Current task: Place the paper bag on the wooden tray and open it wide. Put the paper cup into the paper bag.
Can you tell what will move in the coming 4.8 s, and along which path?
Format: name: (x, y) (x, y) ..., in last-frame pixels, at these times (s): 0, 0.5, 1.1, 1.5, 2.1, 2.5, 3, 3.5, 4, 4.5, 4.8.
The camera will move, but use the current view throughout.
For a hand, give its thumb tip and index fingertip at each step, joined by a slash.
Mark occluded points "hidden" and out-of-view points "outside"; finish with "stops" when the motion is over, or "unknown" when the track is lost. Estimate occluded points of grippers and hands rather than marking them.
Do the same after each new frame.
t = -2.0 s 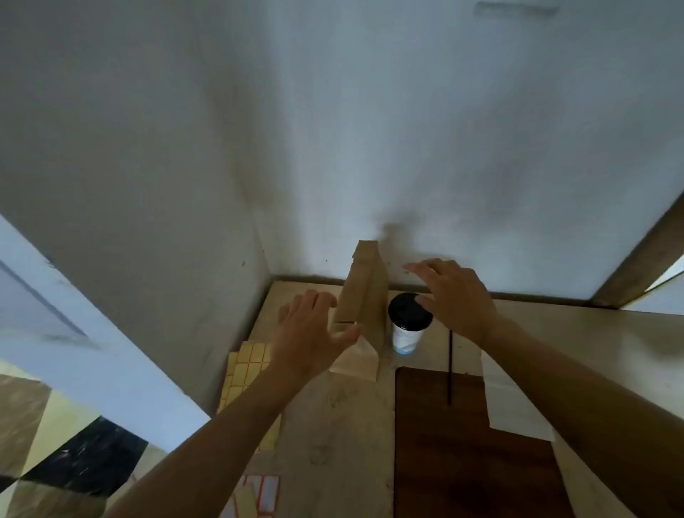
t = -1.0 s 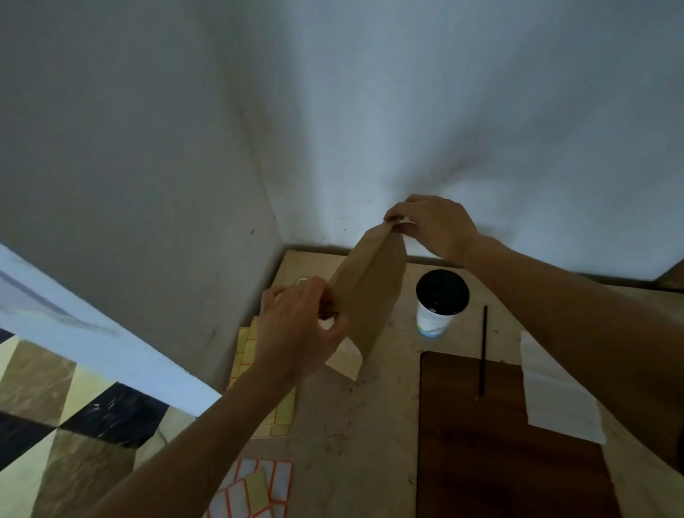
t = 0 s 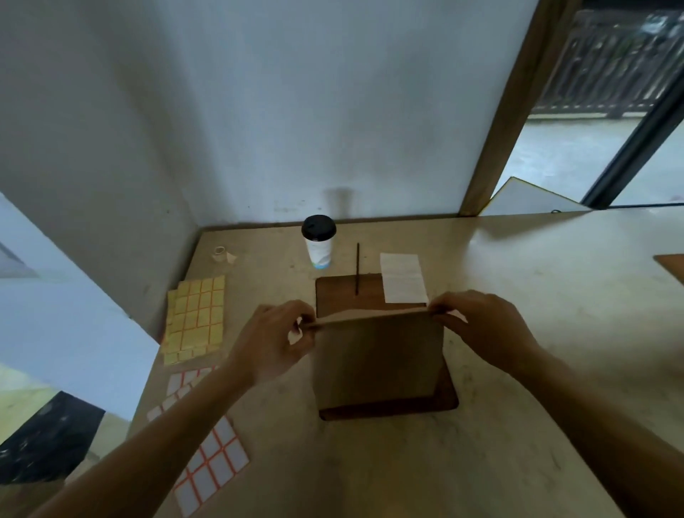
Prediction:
brown paper bag: (378, 358) (380, 384) (380, 381) (382, 381) (380, 387) (384, 368) (389, 366) (385, 365) (379, 342) (369, 331) (370, 333)
left hand: (315, 334)/(316, 323) (321, 368)/(322, 352) (335, 353)/(335, 334) (338, 358)/(343, 334) (339, 375)/(345, 364) (346, 388)/(343, 377) (365, 377)/(363, 362) (339, 398)/(362, 334) (354, 347)/(374, 311) (321, 256)/(316, 215) (327, 254)/(334, 218)
right hand: (437, 314)/(429, 308) (441, 364)/(435, 353) (417, 349)/(412, 332) (421, 361)/(423, 338) (361, 360)/(367, 361) (361, 376)/(356, 350) (376, 415)/(359, 341) (404, 406)/(380, 322) (385, 388)/(362, 299) (377, 372)/(357, 283) (377, 372)/(356, 284)

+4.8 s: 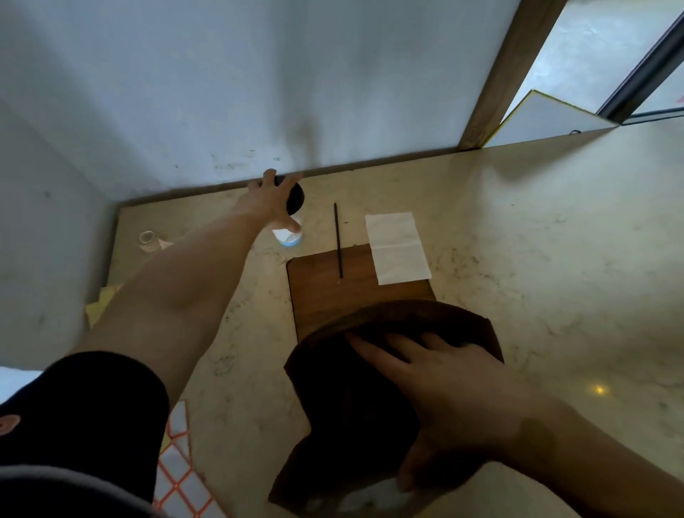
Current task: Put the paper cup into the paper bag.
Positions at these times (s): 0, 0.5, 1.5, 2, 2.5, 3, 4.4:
brown paper bag: (379, 411) (381, 414) (409, 440) (415, 422) (418, 424) (416, 413) (412, 415)
left hand: (296, 233)/(298, 178) (290, 234)/(298, 179) (371, 465)/(422, 378) (394, 458)/(404, 366) (380, 405)/(387, 348) (360, 394)/(355, 364) (382, 437)/(387, 362)
right hand: (396, 476)/(348, 326) (396, 485)/(343, 334) (428, 503)/(369, 362) (427, 487)/(381, 341) (424, 499)/(375, 338) (425, 500)/(380, 338) (427, 497)/(381, 345)

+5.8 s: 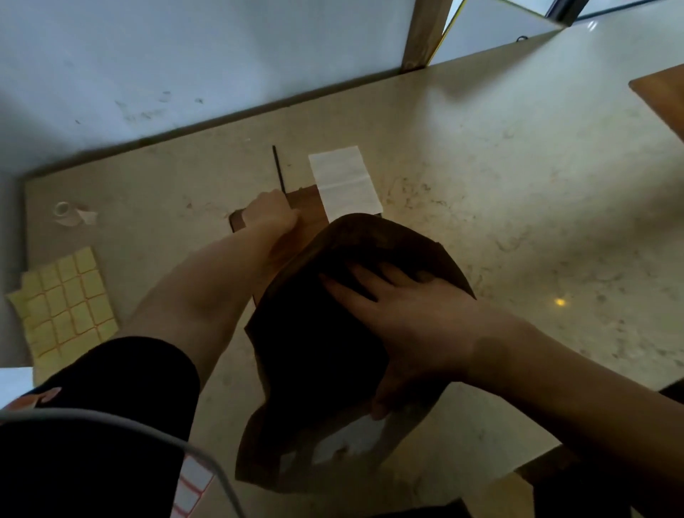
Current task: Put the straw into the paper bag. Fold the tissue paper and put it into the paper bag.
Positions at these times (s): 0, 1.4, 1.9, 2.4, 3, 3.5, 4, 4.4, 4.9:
brown paper bag: (347, 358) (340, 306) (338, 309) (343, 301) (348, 298) (349, 306) (340, 326) stops
black straw: (280, 176) (217, 395) hidden hidden hidden hidden hidden hidden hidden
right hand: (372, 408)/(319, 268) (364, 411)/(310, 272) (370, 417)/(312, 280) (369, 412)/(313, 281) (369, 413)/(315, 281) (372, 407)/(325, 272) (383, 192)/(367, 141) (375, 158)/(376, 148) (358, 176)/(356, 167)

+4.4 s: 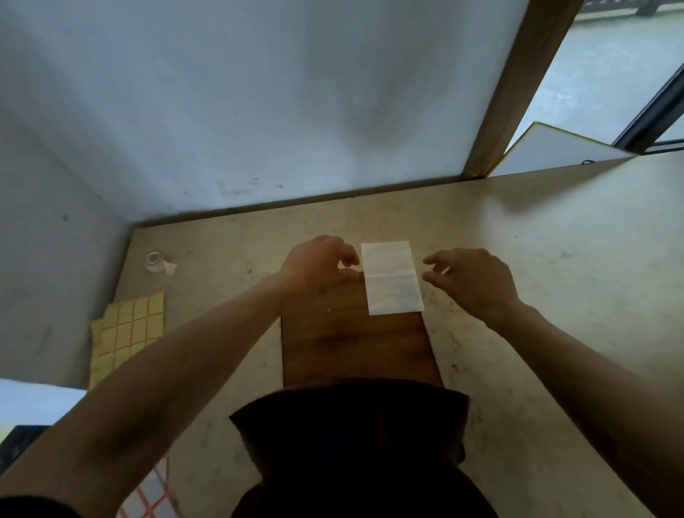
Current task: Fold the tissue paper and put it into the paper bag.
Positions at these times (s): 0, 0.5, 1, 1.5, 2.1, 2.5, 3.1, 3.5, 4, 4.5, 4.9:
white tissue paper: (391, 278) (392, 276) (392, 276) (393, 276) (376, 268) (315, 409) (313, 498) outside (314, 479) (316, 449) (351, 465)
left hand: (357, 271)/(357, 259) (372, 275)/(370, 267) (372, 270)/(368, 270) (370, 265)/(368, 264) (328, 214)/(327, 216) (245, 305)/(288, 323) (238, 399)/(256, 406) (173, 409)/(225, 402) (212, 362)/(244, 397) (280, 338)/(292, 355) (310, 355)/(314, 382)
right hand: (421, 271)/(424, 260) (405, 273)/(404, 263) (404, 274)/(408, 271) (407, 263)/(410, 260) (418, 235)/(404, 232) (348, 328)/(329, 301) (375, 398)/(380, 373) (374, 431)/(394, 428) (402, 379)/(382, 384) (360, 393)/(351, 311) (326, 412)/(326, 399)

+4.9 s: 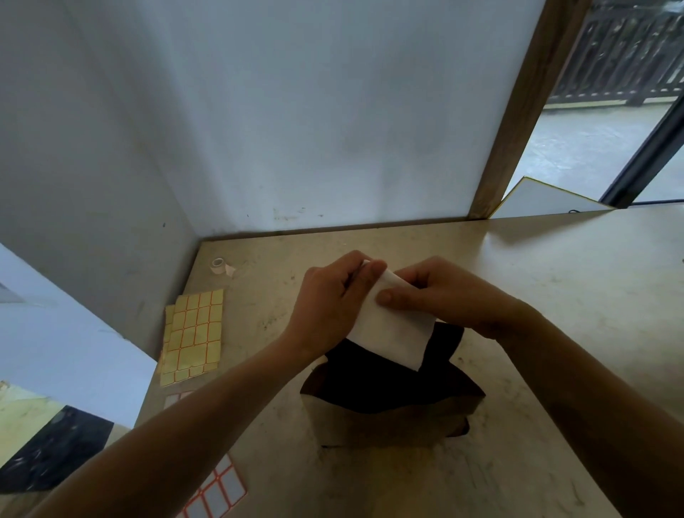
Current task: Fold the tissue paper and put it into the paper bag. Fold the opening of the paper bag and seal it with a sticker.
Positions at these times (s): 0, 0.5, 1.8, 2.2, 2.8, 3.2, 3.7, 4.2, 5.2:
brown paper bag: (390, 393) (390, 393) (395, 386) (393, 386) (394, 381) (389, 384) (386, 385) (383, 389) (377, 403)
white tissue paper: (393, 323) (407, 369) hidden hidden hidden hidden hidden hidden hidden
left hand: (375, 258)/(374, 279) (369, 383)/(368, 363) (362, 430)/(377, 338) (361, 423)/(378, 339) (358, 417)/(383, 336) (355, 411)/(377, 333) (337, 392)/(352, 325) (341, 422)/(330, 308) (341, 361)/(339, 360)
right hand: (380, 295)/(376, 302) (385, 341)/(394, 359) (393, 364)/(397, 361) (381, 355)/(386, 344) (402, 366)/(397, 365) (427, 399)/(403, 345) (427, 398)/(401, 336) (427, 434)/(423, 312) (395, 394)/(387, 375)

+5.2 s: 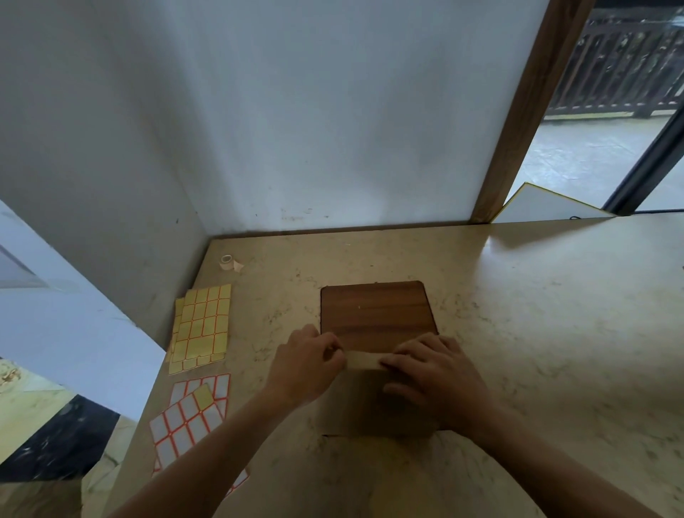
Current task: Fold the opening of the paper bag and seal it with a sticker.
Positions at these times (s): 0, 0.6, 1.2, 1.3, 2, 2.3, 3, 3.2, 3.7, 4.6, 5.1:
brown paper bag: (376, 393) (381, 397) (380, 393) (382, 393) (376, 391) (381, 391) (379, 394) (380, 394) (393, 386) (338, 387) (338, 387)
sheet of red-bordered white stickers: (189, 427) (189, 427) (189, 427) (189, 427) (189, 427) (189, 427) (189, 427) (189, 427) (189, 427) (195, 452) (198, 457)
left hand: (342, 348)/(341, 348) (367, 371)/(365, 367) (317, 362)/(316, 364) (318, 362)/(315, 363) (306, 371)/(310, 365) (291, 366)/(297, 364) (309, 371)/(316, 364) (305, 371)/(311, 364) (189, 399)/(191, 393) (188, 442)/(170, 396) (190, 442)/(179, 392)
right hand: (392, 378)/(386, 362) (395, 368)/(391, 369) (441, 374)/(431, 363) (442, 371)/(435, 363) (437, 364)/(431, 349) (444, 365)/(440, 358) (442, 365)/(436, 359) (440, 366)/(435, 356) (288, 382)/(291, 375) (201, 419)/(207, 404) (188, 420)/(192, 415)

